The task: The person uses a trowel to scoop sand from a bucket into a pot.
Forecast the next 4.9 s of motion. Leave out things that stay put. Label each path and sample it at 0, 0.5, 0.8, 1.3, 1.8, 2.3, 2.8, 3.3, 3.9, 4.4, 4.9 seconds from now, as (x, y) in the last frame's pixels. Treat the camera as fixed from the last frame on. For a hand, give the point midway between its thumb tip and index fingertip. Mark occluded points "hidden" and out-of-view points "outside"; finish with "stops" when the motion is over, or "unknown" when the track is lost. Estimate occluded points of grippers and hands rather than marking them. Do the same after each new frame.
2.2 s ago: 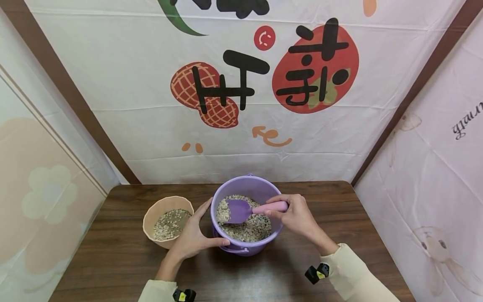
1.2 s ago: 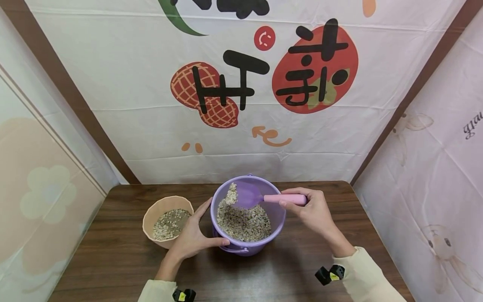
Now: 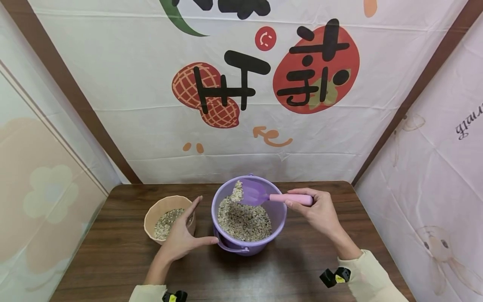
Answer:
purple trowel with pink handle: (268, 197) (268, 199) (268, 199) (268, 200) (268, 201) (267, 201) (255, 194) (232, 185) (213, 188) (204, 192) (197, 195)
left hand: (199, 216) (157, 213) (146, 217) (148, 223) stops
right hand: (277, 198) (277, 200) (277, 200) (277, 201) (277, 202) (276, 202) (264, 194) (240, 184) (219, 184) (207, 188) (198, 191)

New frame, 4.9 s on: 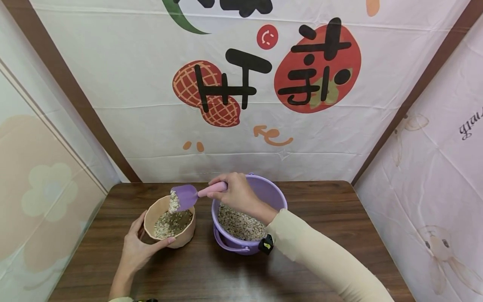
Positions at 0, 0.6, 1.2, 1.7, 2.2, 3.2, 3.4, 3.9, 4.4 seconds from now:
purple trowel with pink handle: (197, 194) (194, 197) (200, 196) (212, 193) (231, 192) (273, 203) stops
left hand: (149, 223) (149, 223) (149, 223) (148, 222) (149, 223) (149, 223) (149, 223) (148, 216) (175, 210)
right hand: (198, 190) (192, 197) (201, 195) (214, 194) (238, 192) (282, 204) stops

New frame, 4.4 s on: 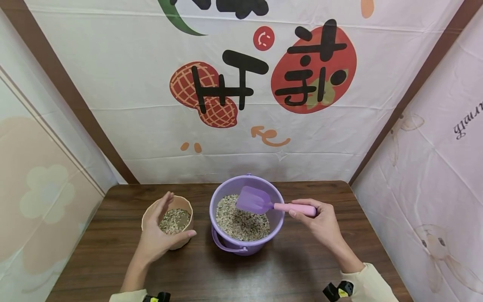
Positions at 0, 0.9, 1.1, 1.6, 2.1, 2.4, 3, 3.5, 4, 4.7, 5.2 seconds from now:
purple trowel with pink handle: (273, 206) (273, 206) (274, 206) (272, 207) (271, 208) (271, 208) (271, 208) (271, 210) (271, 213) (267, 216) (263, 216)
left hand: (173, 211) (207, 217) (209, 217) stops
right hand: (281, 207) (281, 207) (282, 207) (281, 208) (279, 208) (278, 209) (278, 208) (275, 210) (273, 213) (269, 215) (263, 215)

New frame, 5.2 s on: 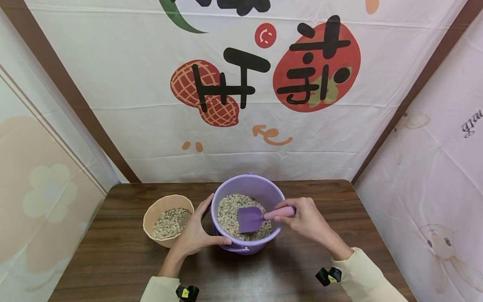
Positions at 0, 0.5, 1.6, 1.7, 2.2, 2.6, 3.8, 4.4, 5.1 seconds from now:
purple trowel with pink handle: (264, 216) (258, 215) (254, 203) (256, 200) (266, 197) (272, 198) stops
right hand: (264, 215) (258, 212) (260, 201) (263, 200) (276, 197) (281, 199) stops

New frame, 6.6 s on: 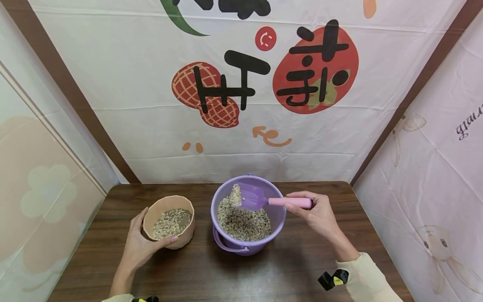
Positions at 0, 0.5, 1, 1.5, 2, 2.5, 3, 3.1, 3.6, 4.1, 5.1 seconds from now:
purple trowel with pink handle: (267, 201) (251, 195) (232, 186) (217, 186) (205, 188) (199, 194) (195, 195) (194, 195) (194, 194) (192, 195) (192, 191)
right hand: (276, 201) (260, 194) (240, 185) (224, 183) (210, 184) (201, 188) (197, 190) (196, 190) (194, 188) (190, 190) (187, 190)

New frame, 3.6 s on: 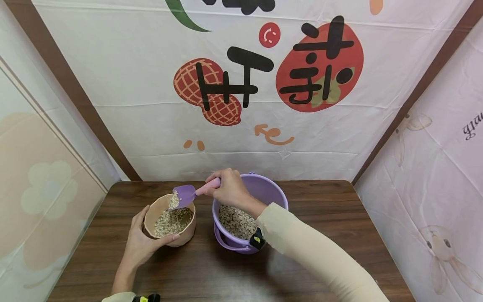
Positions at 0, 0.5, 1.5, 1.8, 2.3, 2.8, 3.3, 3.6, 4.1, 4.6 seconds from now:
purple trowel with pink handle: (195, 192) (193, 194) (194, 190) (194, 190) (199, 194) (217, 196) (240, 195) (253, 198) (273, 202) (277, 206)
right hand: (195, 187) (191, 189) (189, 188) (191, 188) (200, 192) (222, 194) (247, 196) (260, 199) (280, 204) (284, 207)

